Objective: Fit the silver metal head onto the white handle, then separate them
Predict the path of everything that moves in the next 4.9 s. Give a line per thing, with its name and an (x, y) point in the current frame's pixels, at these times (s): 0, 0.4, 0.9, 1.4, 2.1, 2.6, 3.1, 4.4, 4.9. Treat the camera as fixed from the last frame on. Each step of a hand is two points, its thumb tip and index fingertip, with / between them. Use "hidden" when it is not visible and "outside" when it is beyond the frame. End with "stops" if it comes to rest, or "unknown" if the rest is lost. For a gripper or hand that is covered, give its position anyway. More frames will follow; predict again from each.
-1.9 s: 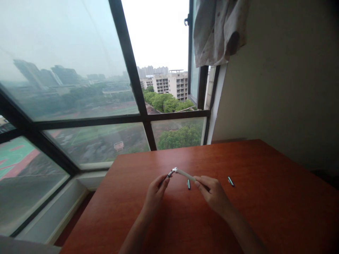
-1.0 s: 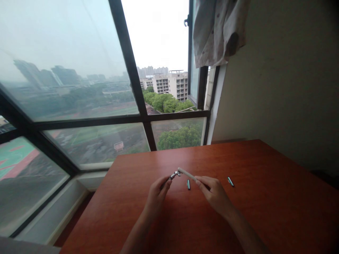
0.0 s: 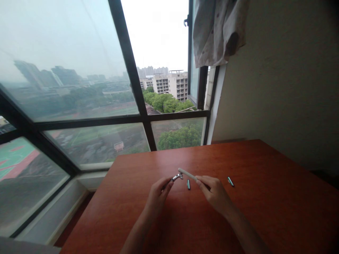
silver and black razor handle: (175, 178) (171, 176) (170, 177) (169, 178) (172, 179) (168, 175) stops
white toothbrush: (195, 179) (194, 179) (191, 181) (191, 185) (192, 187) (191, 185) (190, 182) (192, 179) (196, 176)
right hand: (197, 182)/(192, 182) (196, 183)/(190, 183) (193, 182)/(188, 188) (192, 184)/(186, 191) (193, 184)/(186, 192) (193, 183)/(188, 193) (191, 185)/(187, 191) (193, 182)/(188, 184) (197, 179)/(195, 183)

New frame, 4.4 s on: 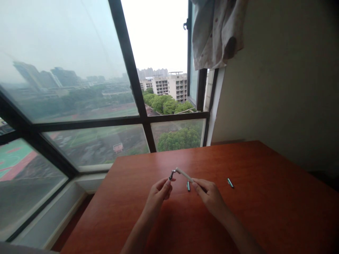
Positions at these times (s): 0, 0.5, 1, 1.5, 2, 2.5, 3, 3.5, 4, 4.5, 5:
silver and black razor handle: (171, 178) (170, 177) (175, 180) (175, 180) (175, 180) (175, 180) (177, 181) (182, 186) stops
white toothbrush: (192, 181) (196, 178) (220, 182) (222, 182) (225, 187) stops
razor blade cartridge: (188, 186) (188, 186) (188, 186) (188, 186) (188, 186) (189, 186) (190, 182) (195, 179) (193, 180) stops
left hand: (170, 181)/(176, 180) (170, 181)/(174, 179) (175, 184)/(178, 183) (175, 185)/(178, 183) (176, 184)/(178, 184) (176, 184)/(179, 184) (178, 186)/(180, 185) (183, 191)/(185, 192) stops
right hand: (193, 184)/(188, 186) (197, 180)/(195, 185) (219, 180)/(220, 186) (221, 181)/(222, 184) (201, 185)/(198, 178) (192, 187)/(190, 186) (192, 187)/(189, 177) (200, 185)/(193, 173) (198, 187)/(191, 176) (196, 187)/(190, 175) (195, 186)/(190, 175)

